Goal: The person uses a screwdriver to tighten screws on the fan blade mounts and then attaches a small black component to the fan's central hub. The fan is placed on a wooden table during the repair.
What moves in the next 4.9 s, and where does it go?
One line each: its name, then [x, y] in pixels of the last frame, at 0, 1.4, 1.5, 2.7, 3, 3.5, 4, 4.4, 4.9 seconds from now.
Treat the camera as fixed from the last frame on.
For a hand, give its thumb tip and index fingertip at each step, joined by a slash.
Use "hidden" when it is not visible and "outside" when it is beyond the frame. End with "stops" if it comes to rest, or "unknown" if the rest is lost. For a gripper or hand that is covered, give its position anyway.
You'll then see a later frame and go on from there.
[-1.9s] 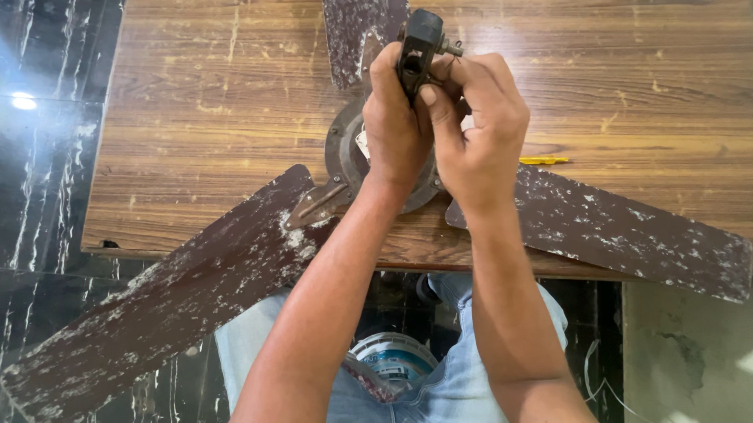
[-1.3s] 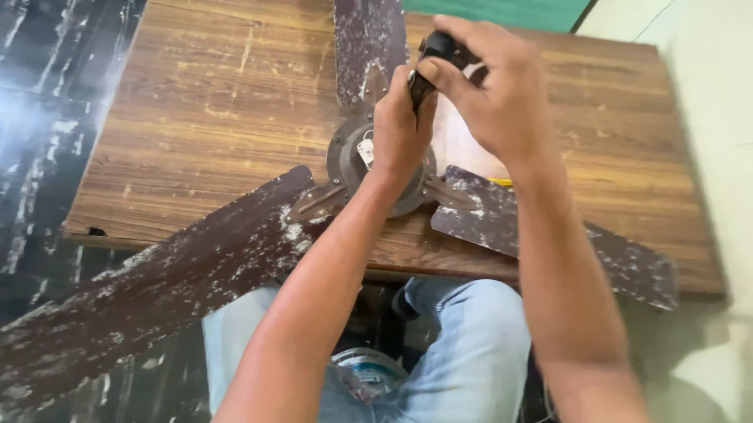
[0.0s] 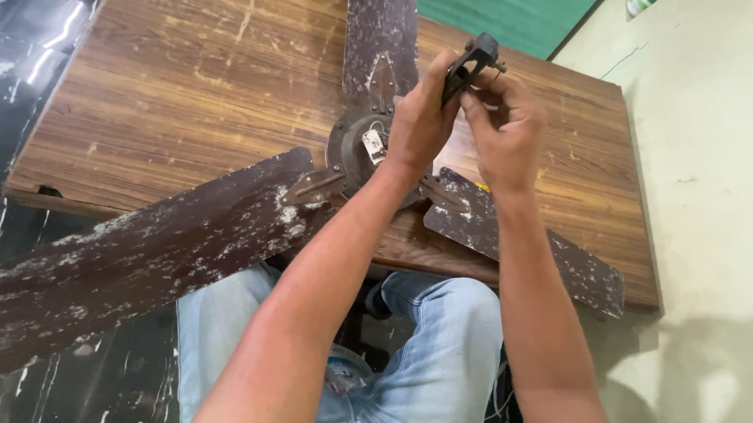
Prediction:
left hand: [460, 90]/[448, 49] [467, 100]/[454, 56] [468, 98]/[451, 51] [460, 99]/[456, 65] stops
right hand: [465, 96]/[471, 76] [477, 101]/[485, 89] [479, 99]/[485, 91] [472, 113]/[490, 98] stops

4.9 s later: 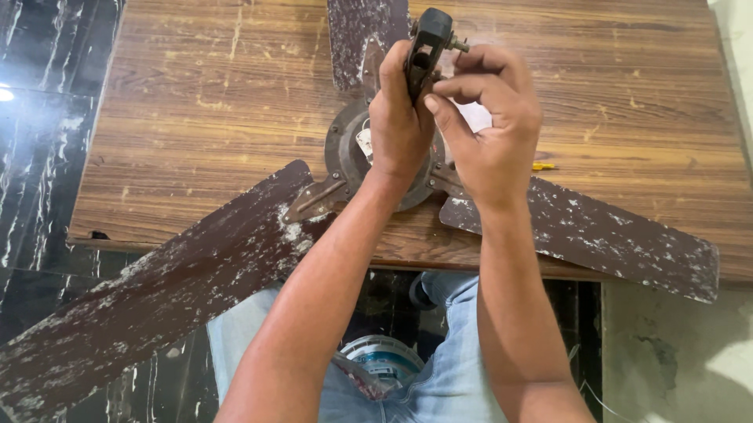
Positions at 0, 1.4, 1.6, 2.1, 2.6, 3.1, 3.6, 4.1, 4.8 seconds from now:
right hand: [427, 96]/[443, 74] [426, 102]/[447, 73] [423, 96]/[438, 71] [427, 100]/[443, 68] [426, 100]/[442, 69] [431, 97]/[445, 70] [439, 88]/[448, 66] stops

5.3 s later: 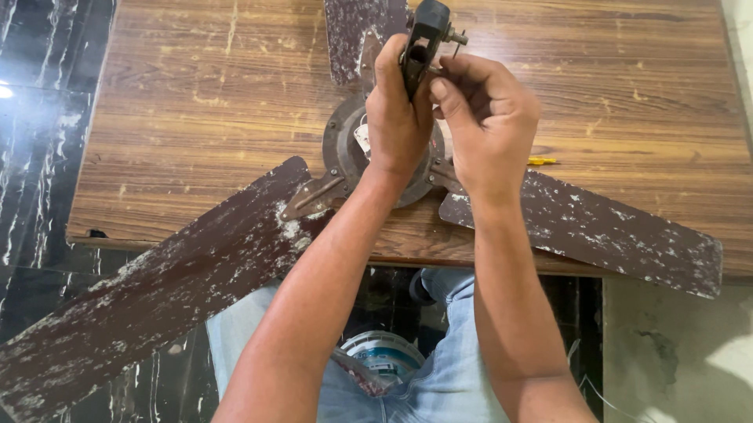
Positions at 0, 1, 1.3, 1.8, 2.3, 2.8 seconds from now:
small metal nut: [442, 73] [443, 71] [442, 73] [444, 71] [444, 72] [482, 64]
right hand: [435, 82]/[443, 64] [438, 79]/[446, 61] [433, 82]/[445, 61] [436, 78]/[444, 61] [439, 80]/[448, 66] [483, 67]/[482, 57]

